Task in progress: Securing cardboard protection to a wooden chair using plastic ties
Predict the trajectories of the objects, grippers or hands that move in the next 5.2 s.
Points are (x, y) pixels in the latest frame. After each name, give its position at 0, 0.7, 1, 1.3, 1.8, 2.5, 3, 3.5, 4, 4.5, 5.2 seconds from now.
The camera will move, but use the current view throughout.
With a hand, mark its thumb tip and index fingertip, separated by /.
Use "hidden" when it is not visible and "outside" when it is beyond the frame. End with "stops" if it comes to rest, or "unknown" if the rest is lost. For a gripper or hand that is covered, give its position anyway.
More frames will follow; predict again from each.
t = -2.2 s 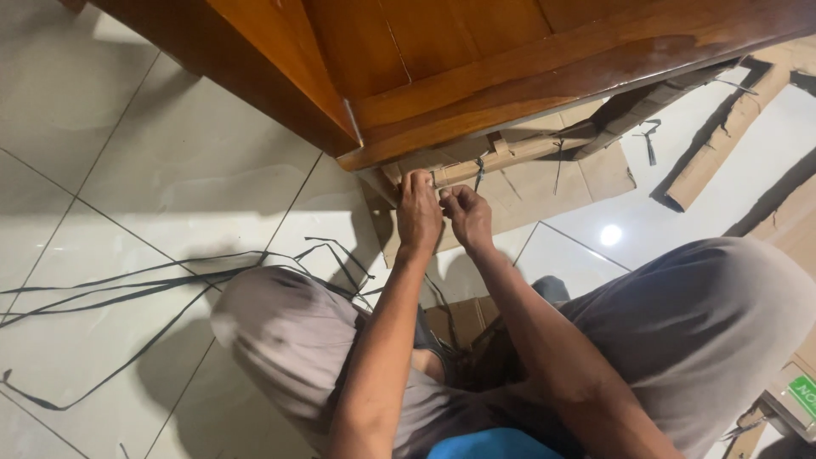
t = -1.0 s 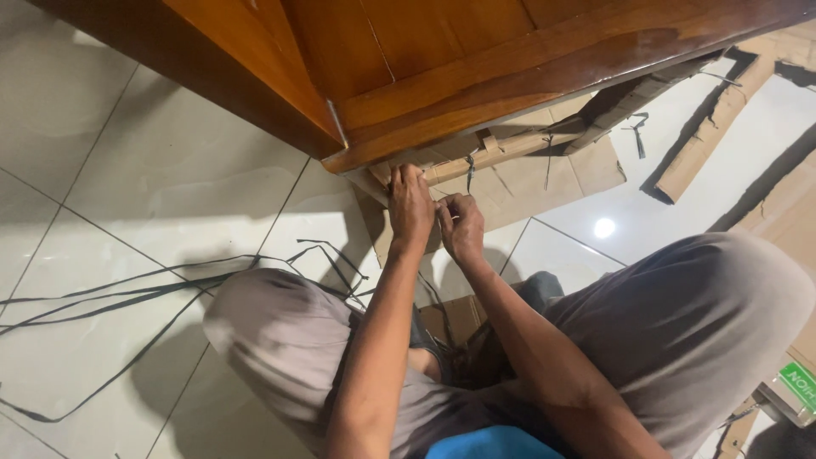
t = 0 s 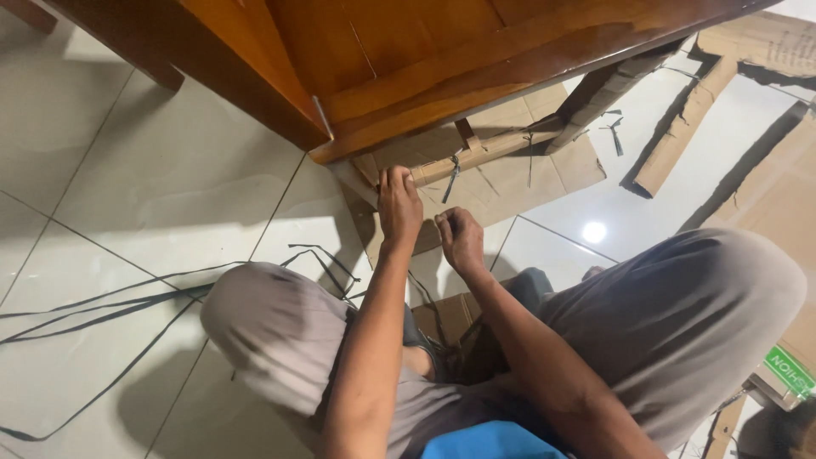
black plastic tie: hidden hidden hidden hidden (378, 255) (445, 247) (484, 226) (526, 209) (541, 188) (523, 164) (512, 159)
left hand: (410, 179)/(409, 176) (437, 211)/(430, 189) (438, 211)/(440, 205) (392, 227)/(393, 224) (372, 238)/(372, 236) (452, 237)/(451, 235) (465, 197)/(468, 196) (528, 197)/(532, 192) (535, 142)/(540, 123) (516, 156)/(508, 146) (507, 144)/(496, 148)
right hand: (437, 220)/(441, 223) (467, 258)/(466, 254) (472, 259)/(471, 255) (450, 271)/(449, 268) (428, 276)/(434, 275) (448, 248)/(452, 259) (504, 242)/(504, 247) (531, 211)/(521, 215) (545, 216)/(544, 225) (524, 170)/(519, 173) (514, 156)/(519, 149)

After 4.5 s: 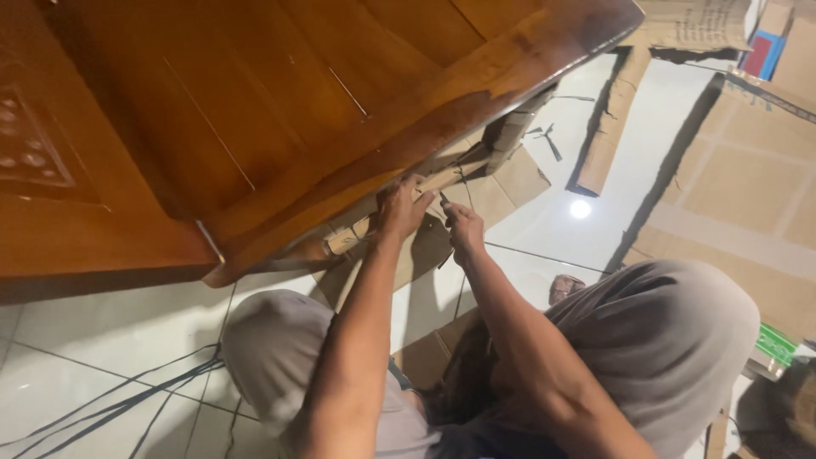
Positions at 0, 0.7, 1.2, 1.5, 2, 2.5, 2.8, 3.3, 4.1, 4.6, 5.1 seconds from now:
left hand: (433, 195)/(425, 184) (421, 184)/(416, 186) (420, 200)/(424, 190) (426, 173)/(416, 189) (434, 190)/(426, 187) (436, 180)/(432, 182) (439, 196)/(437, 194) (436, 206)/(439, 201) (435, 204)/(438, 197) (437, 202)/(439, 195) (446, 200)/(435, 191)
right hand: (446, 205)/(442, 208) (430, 196)/(432, 190) (432, 199)/(432, 190) (433, 201)/(427, 188) (432, 203)/(426, 187) (445, 205)/(443, 213) (443, 213)/(447, 214) (433, 213)/(432, 205) (441, 203)/(455, 207) (441, 207)/(440, 208) (447, 197)/(445, 203)

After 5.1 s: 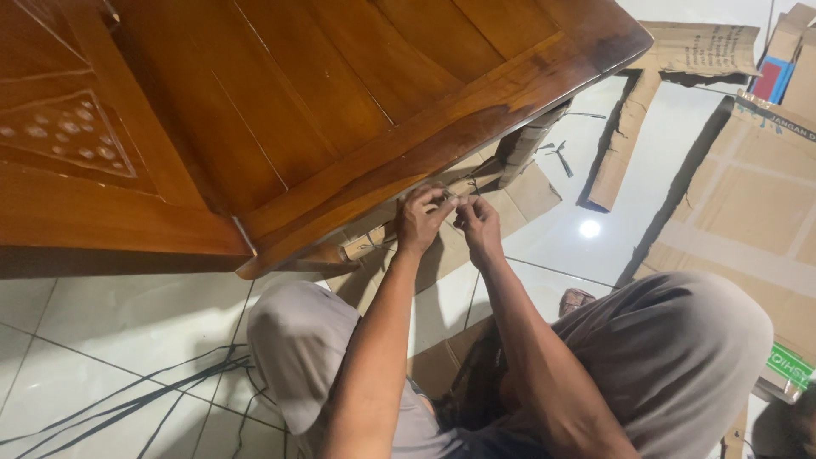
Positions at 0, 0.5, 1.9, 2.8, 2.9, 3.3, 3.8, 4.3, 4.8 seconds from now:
black plastic tie: (455, 199) (444, 198) (439, 200) (437, 187) stops
left hand: (457, 201)/(447, 193) (434, 187)/(431, 191) (432, 198)/(431, 195) stops
right hand: (458, 199)/(456, 205) (454, 207)/(453, 213) (445, 204)/(443, 192) (441, 192)/(441, 191) (442, 191)/(441, 187) (440, 193)/(440, 188) (444, 201)/(439, 193) (440, 194)/(440, 193) (441, 195)/(440, 194)

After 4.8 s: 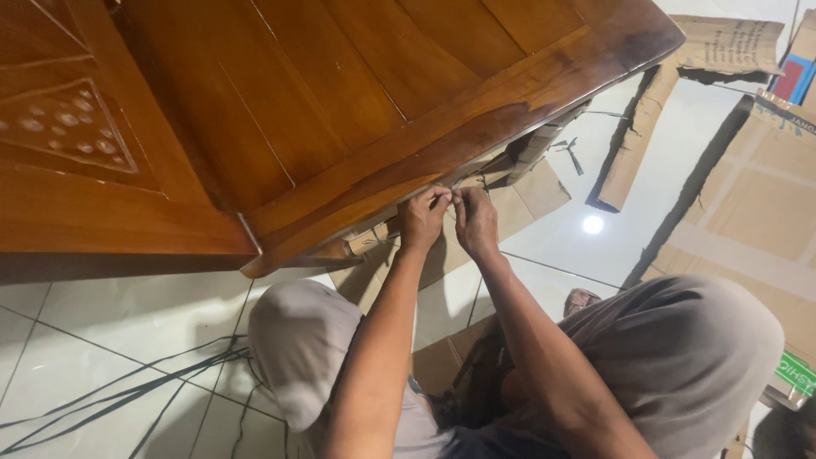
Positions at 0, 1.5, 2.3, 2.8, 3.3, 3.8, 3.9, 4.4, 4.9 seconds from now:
wooden chair: (344, 87) (344, 87) (344, 87) (344, 87) (344, 87) (344, 87) (344, 87) (319, 54) outside
black plastic tie: (453, 191) (451, 211) stops
left hand: (449, 199)/(451, 193) (440, 195)/(444, 191) (434, 197)/(438, 185) (407, 222)/(420, 203) (357, 262)/(370, 255) (279, 297)/(255, 278) (294, 303)/(262, 261) (303, 283)/(286, 257) (343, 227)/(346, 205)
right hand: (456, 198)/(454, 197) (457, 230)/(454, 231) (450, 269)/(448, 270) (453, 279)/(451, 280) (487, 207)/(494, 184) (434, 207)/(489, 154) (421, 207)/(490, 152) (403, 155)/(504, 120) (425, 72)/outside

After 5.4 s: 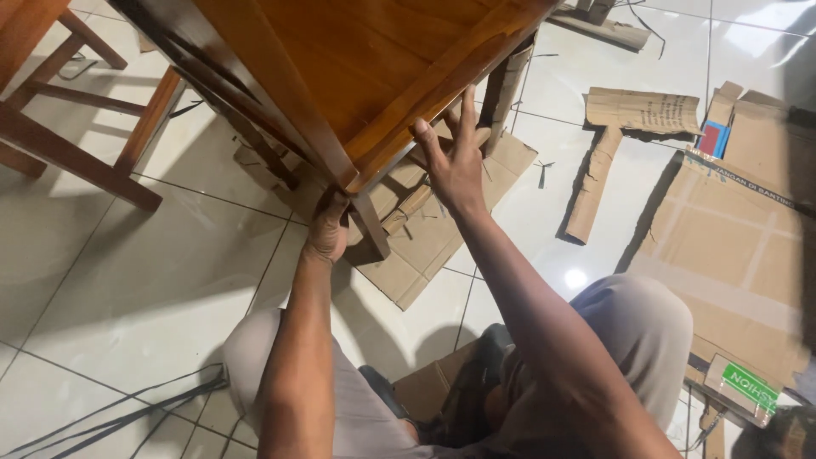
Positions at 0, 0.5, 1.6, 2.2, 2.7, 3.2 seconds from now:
wooden chair: (363, 45) (366, 52) (348, 69) stops
left hand: (348, 201)/(352, 183) (366, 206)/(374, 189) (432, 277)/(431, 275) (477, 311)/(478, 308) (517, 334)/(519, 335) (543, 358)/(545, 358)
right hand: (418, 124)/(474, 84) (438, 121)/(483, 84) (460, 258)/(460, 260) (485, 291)/(485, 287) (529, 327)/(526, 320) (558, 350)/(554, 341)

